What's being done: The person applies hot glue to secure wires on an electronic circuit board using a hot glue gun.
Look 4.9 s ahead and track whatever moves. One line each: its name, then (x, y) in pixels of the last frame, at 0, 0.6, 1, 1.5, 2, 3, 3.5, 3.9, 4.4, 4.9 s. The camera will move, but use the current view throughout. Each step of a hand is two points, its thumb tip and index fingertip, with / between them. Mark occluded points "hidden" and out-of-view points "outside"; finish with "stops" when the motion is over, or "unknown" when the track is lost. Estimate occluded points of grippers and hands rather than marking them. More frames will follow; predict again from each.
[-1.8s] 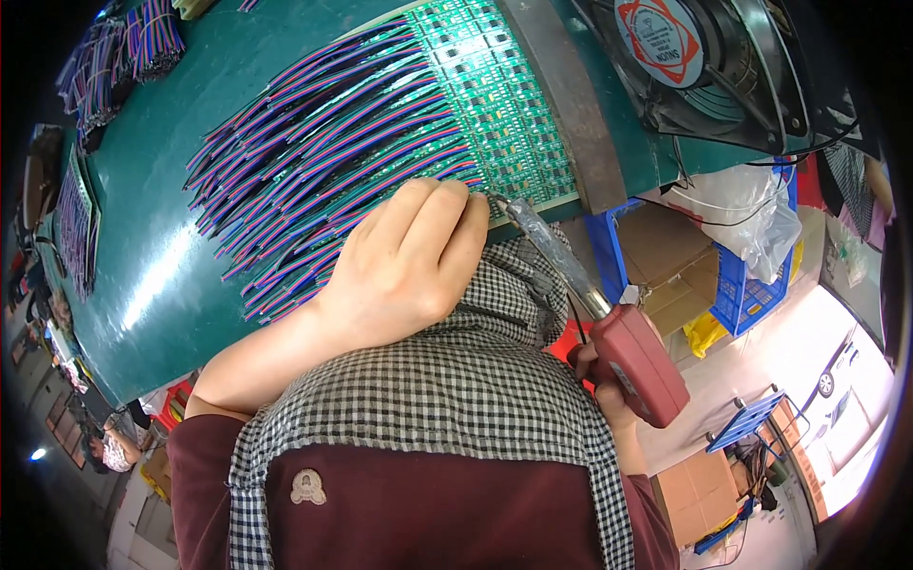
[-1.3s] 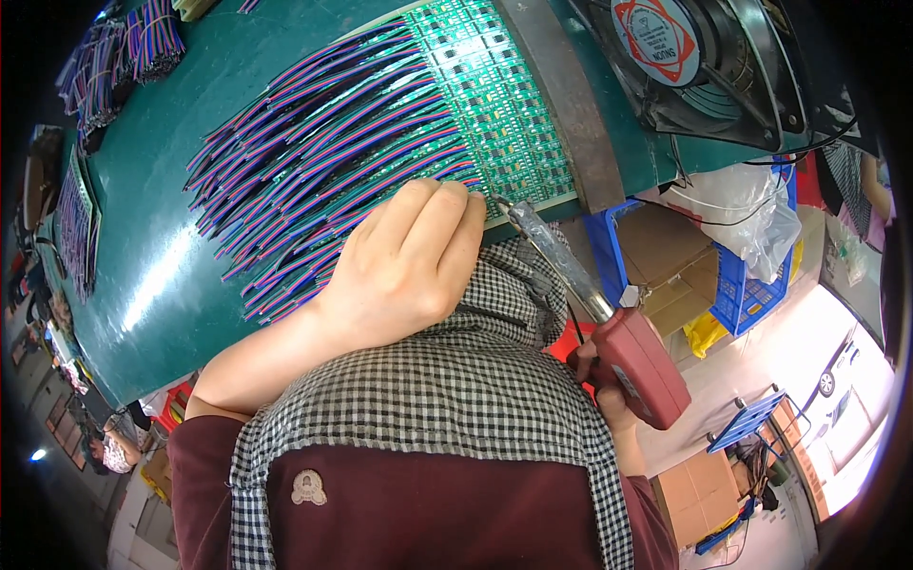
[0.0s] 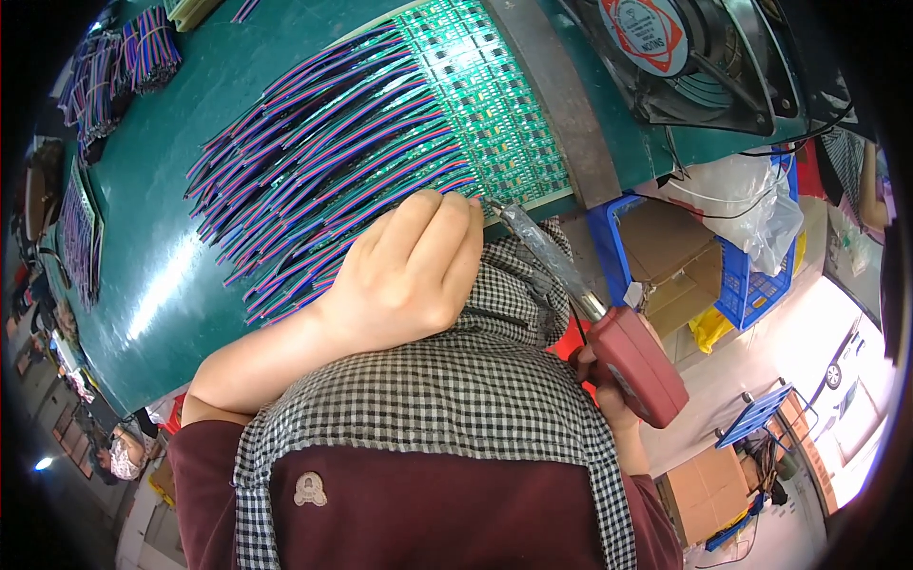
red gun-shaped glue/soldering tool: (619, 342) (721, 391) (816, 286) (783, 327) (777, 344) (627, 355) (618, 349) (632, 354) (626, 352) (624, 350)
multicolored ribbon wire: (248, 10) (248, 10) (248, 10) outside outside hidden hidden hidden hidden hidden
left hand: (454, 225)/(462, 203) (456, 231)/(471, 204) (393, 161)/(399, 116) outside outside (456, 236)/(471, 207) (457, 238)/(469, 208) (456, 236)/(468, 206) (446, 248)/(473, 206) (444, 251)/(474, 206)
right hand: (569, 381)/(610, 314) (688, 409)/(671, 339) (802, 279)/(814, 252) (766, 341)/(779, 303) (758, 362)/(770, 314) (589, 394)/(607, 332) (578, 388)/(618, 311) (584, 406)/(617, 327) (578, 399)/(614, 325) (570, 401)/(609, 322)

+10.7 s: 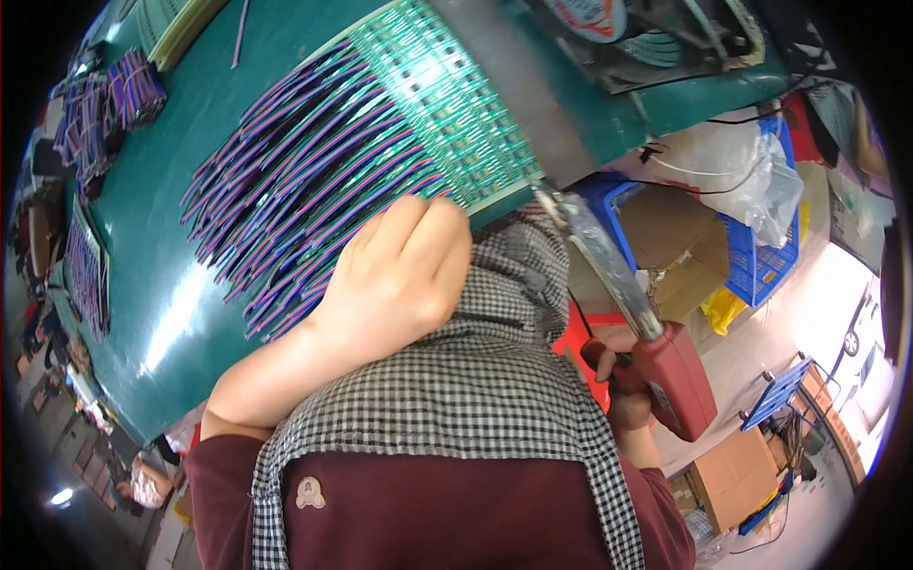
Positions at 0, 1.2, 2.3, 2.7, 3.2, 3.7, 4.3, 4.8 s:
red gun-shaped glue/soldering tool: (660, 358) (773, 291) (789, 332) (796, 387) (634, 241) (625, 203) (621, 229) (625, 226)
left hand: (434, 249)/(442, 232) (430, 242)/(426, 245) (260, 19)/(243, 10) (275, 20)/(270, 9) (370, 93)/(373, 70) (380, 107)/(386, 69) (377, 119)/(386, 70) (378, 116)/(395, 65)
right hand: (624, 402)/(622, 328) (761, 303)/(774, 259) (783, 344)/(791, 303) (774, 411)/(783, 329) (567, 331)/(615, 212) (591, 284)/(593, 186) (557, 306)/(590, 205) (567, 291)/(604, 187)

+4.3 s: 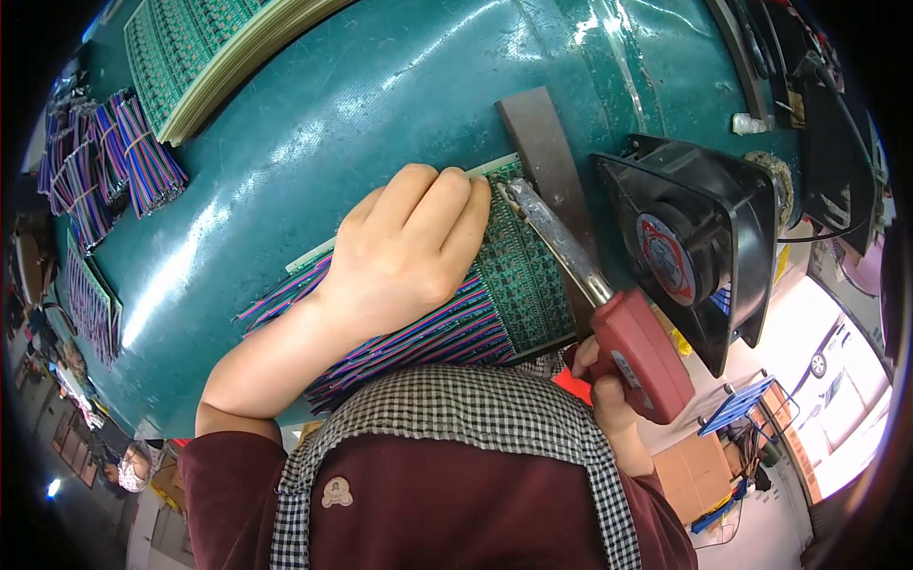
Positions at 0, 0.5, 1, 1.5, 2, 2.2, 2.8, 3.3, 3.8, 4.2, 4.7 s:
left hand: (453, 223)/(473, 181) (453, 219)/(480, 174) (453, 210)/(467, 177) (449, 216)/(476, 168) (451, 216)/(478, 178) (452, 222)/(479, 179) (454, 208)/(480, 175) (453, 208)/(482, 178) (455, 217)/(473, 183) (458, 212)/(475, 183) (452, 202)/(476, 175)
right hand: (566, 382)/(606, 304) (576, 374)/(621, 296) (562, 372)/(603, 301) (573, 386)/(614, 292) (558, 364)/(576, 329) (559, 359)/(576, 329) (586, 392)/(617, 293) (562, 362)/(594, 312) (556, 370)/(582, 320) (560, 366)/(592, 314) (570, 384)/(610, 296)

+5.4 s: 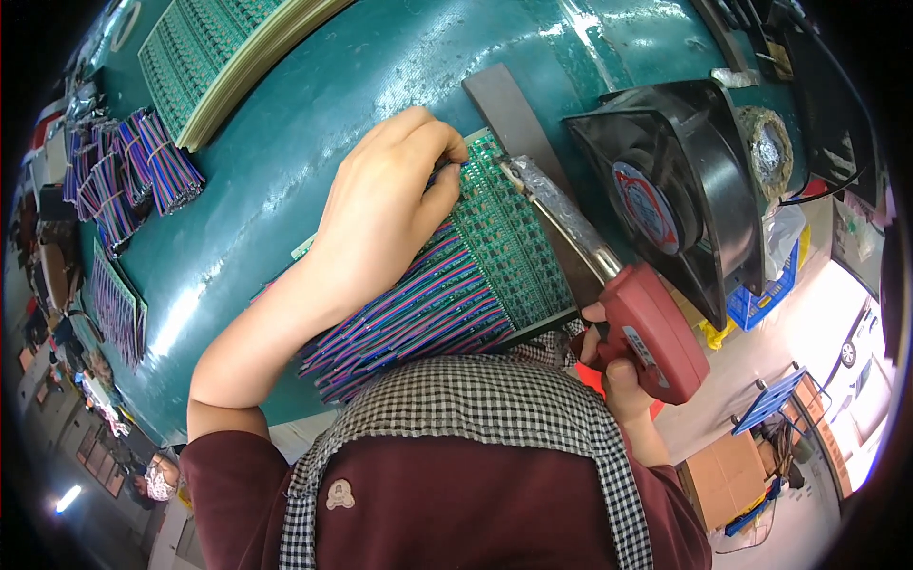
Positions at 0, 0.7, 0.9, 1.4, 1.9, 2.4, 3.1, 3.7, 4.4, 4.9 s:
red gun-shaped glue/soldering tool: (636, 309) (641, 327) (639, 328) (638, 326) (627, 306) (625, 307) (620, 305) (629, 304) (619, 296) (627, 302)
left hand: (451, 176)/(450, 160) (454, 159)/(449, 146) (456, 157)/(451, 145) (435, 182)/(440, 159) (445, 186)/(448, 170) (439, 203)/(457, 161) (449, 193)/(450, 175) unknown
right hand: (587, 378)/(625, 269) (598, 395)/(627, 287) (601, 394)/(629, 287) (592, 387)/(624, 284) (581, 374)/(613, 269) (568, 352)/(601, 292) (566, 368)/(610, 274) (579, 373)/(616, 269) (567, 364)/(605, 264) (583, 369)/(617, 266)

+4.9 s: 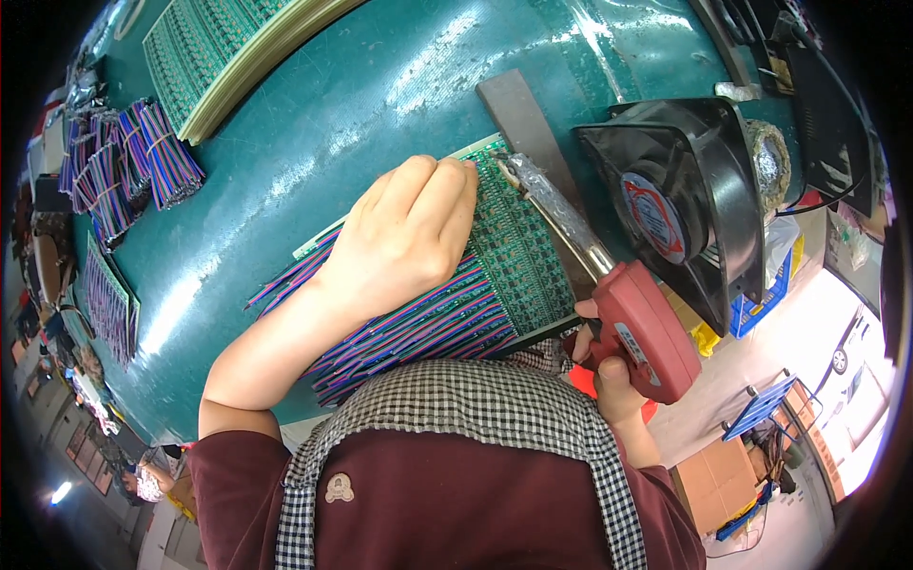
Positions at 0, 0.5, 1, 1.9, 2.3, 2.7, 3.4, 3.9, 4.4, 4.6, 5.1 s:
red gun-shaped glue/soldering tool: (628, 308) (631, 314) (629, 311) (644, 312) (657, 358) (622, 279) (715, 328) (748, 426) (773, 431) hidden hidden
bundle of multicolored ribbon wires: (167, 152) (167, 152) (167, 152) (178, 122) (313, 235) (501, 266) (632, 277) (435, 191) (336, 49) (327, 52) (338, 61)
left hand: (454, 198)/(461, 171) (438, 199)/(448, 171) (429, 203)/(463, 164) (190, 134)/(142, 115) (250, 260)/(327, 186) (525, 345)/(547, 250) (581, 360)/(642, 261) (453, 349)/(480, 188) (302, 120)/(296, 32) (299, 135)/(273, 46) (132, 235)/(103, 250)
right hand: (585, 374)/(617, 273) (587, 378)/(619, 278) (585, 369)/(618, 284) (617, 368)/(621, 300) (561, 359)/(672, 324) (543, 284)/(688, 297) (692, 344)/(725, 297) (741, 397)/(764, 429) (723, 490)/(735, 486) (776, 391)/(783, 383) (801, 341)/(808, 332)

